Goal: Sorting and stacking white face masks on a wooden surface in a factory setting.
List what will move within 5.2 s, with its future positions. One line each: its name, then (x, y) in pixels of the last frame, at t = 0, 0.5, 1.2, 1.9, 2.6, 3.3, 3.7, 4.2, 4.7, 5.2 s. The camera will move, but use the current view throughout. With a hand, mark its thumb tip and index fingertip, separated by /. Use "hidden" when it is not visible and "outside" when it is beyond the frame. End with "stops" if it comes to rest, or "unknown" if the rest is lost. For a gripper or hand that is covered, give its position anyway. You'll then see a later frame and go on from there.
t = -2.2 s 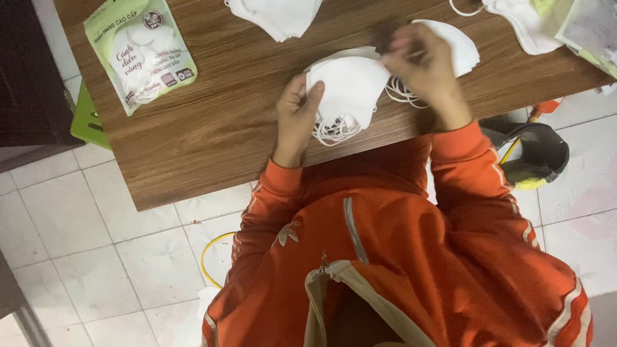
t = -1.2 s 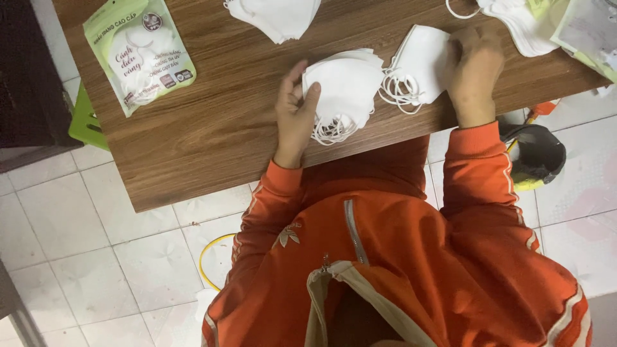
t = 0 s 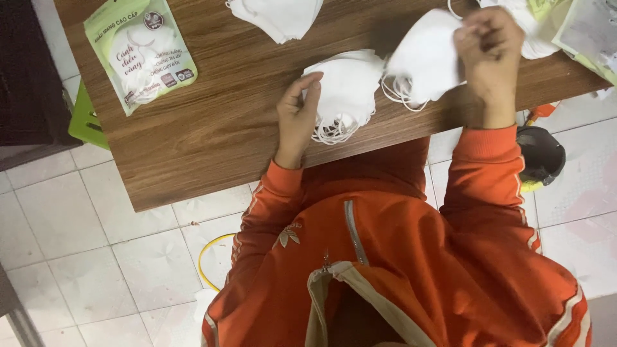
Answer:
stack of white face masks: (343, 93) (343, 98) (342, 94) (340, 98) (344, 93) (345, 92) (345, 92) (343, 92) (339, 99) (325, 86)
white face mask: (428, 54) (351, 98) hidden hidden hidden hidden hidden hidden hidden hidden
white face mask: hidden (450, 54) (431, 56) (348, 99) hidden hidden hidden hidden hidden hidden
white face mask: hidden hidden hidden (438, 54) (425, 58) (419, 68) (423, 64) (432, 74) (350, 101) hidden
left hand: (316, 85)/(320, 74) (323, 88)/(325, 80) (315, 83)/(318, 77) (322, 89)/(322, 79) (317, 89)/(319, 77) (316, 88)/(318, 75) (316, 87)/(317, 73) (314, 86)/(316, 71) (336, 90)/(325, 58) (292, 81)/(289, 67)
right hand: (423, 52)/(425, 41) (379, 61)/(379, 52) (459, 38)/(464, 34) (360, 70)/(363, 64) (430, 54)/(447, 25) (430, 64)/(440, 41) (444, 46)/(444, 33) (448, 36)/(451, 29) (352, 67)/(349, 63) (412, 37)/(421, 23)

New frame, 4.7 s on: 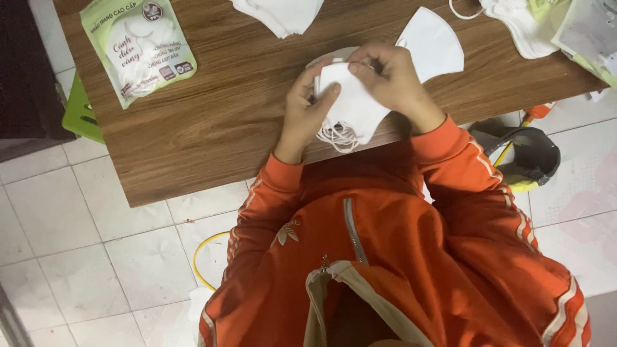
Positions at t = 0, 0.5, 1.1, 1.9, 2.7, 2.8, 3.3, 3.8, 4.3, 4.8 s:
stack of white face masks: (341, 98) (327, 85) (335, 86) (278, 74) (333, 111) (335, 115) (332, 107) (341, 103) (338, 99) (323, 82)
pile of white face masks: hidden hidden hidden (347, 84) (423, 47) stops
white face mask: (432, 43) (414, 44) (427, 54) hidden hidden hidden hidden hidden hidden hidden
left hand: (338, 89)/(328, 57) (294, 79)/(292, 65) (317, 91)/(311, 64) (254, 74)/(249, 64) (312, 95)/(314, 83) (310, 94)/(317, 86) (290, 92)/(315, 72) (298, 105)/(313, 66) (331, 97)/(326, 81) (310, 79)/(324, 65)
right hand: (354, 67)/(352, 63) (414, 38)/(423, 24) (435, 48)/(451, 32) (329, 99)/(330, 79) (344, 109)/(337, 79) (335, 112)/(338, 90) (339, 107)/(345, 82) (357, 121)/(360, 102) (363, 91)/(358, 61) (355, 87)/(351, 63)

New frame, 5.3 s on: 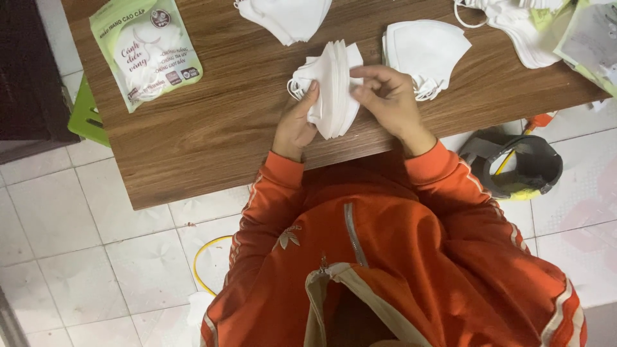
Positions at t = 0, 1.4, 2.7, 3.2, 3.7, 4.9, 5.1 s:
right hand: (352, 93)/(353, 73) (349, 91)/(349, 70) (351, 92)/(349, 85) (348, 97)/(350, 81) (346, 97)/(347, 75) (352, 99)/(368, 48) (350, 94)/(347, 69)

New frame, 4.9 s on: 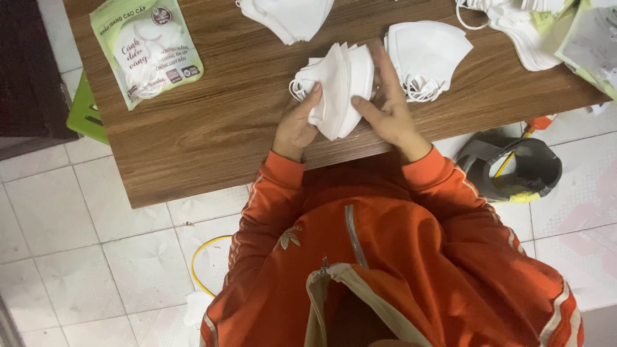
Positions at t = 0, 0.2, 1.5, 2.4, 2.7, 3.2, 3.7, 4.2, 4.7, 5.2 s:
stack of white face masks: (334, 90) (333, 91) (333, 89) (335, 89) (343, 99) (291, 114) (283, 120) (252, 124) (214, 143) (379, 79)
green and clear plastic mask pouch: (590, 45) (590, 45) (590, 45) (590, 45) (590, 45) (590, 45) (578, 45) (554, 30) (275, 66) (267, 77)
left hand: (319, 87)/(330, 75) (319, 85)/(328, 78) (318, 88)/(328, 76) (325, 93)/(319, 79) (335, 116)/(329, 85) (293, 128)/(277, 115) (284, 134)/(266, 119) (256, 140)/(234, 127) (221, 158)/(169, 144) (307, 76)/(284, 60)
right hand: (355, 100)/(371, 50) (353, 95)/(351, 71) (357, 93)/(360, 58) (350, 101)/(375, 46) (353, 108)/(365, 65) (483, 59)/(496, 33) (576, 71)/(600, 28) (548, 61)/(563, 31) (282, 153)/(268, 99) (379, 88)/(383, 69)

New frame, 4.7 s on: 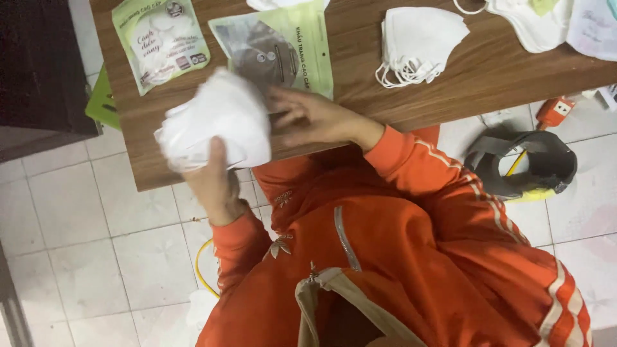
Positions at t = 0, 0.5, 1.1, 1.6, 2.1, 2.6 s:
stack of white face masks: (216, 125) (379, 70) (320, 64) (319, 80) (299, 89) (285, 129)
green and clear plastic mask pouch: (277, 53) (269, 64) (265, 84) (265, 82) (300, 88) (291, 125)
left hand: (222, 139)/(174, 125) (308, 65)/(286, 50) (294, 70)/(291, 64) (300, 81)/(295, 68) (348, 123)/(348, 108) (270, 132)/(267, 127)
right hand: (281, 138)/(270, 85) (378, 78)/(383, 60) (325, 75)/(327, 64) (312, 84)/(313, 80) (307, 103)/(309, 92) (312, 102)/(312, 82)

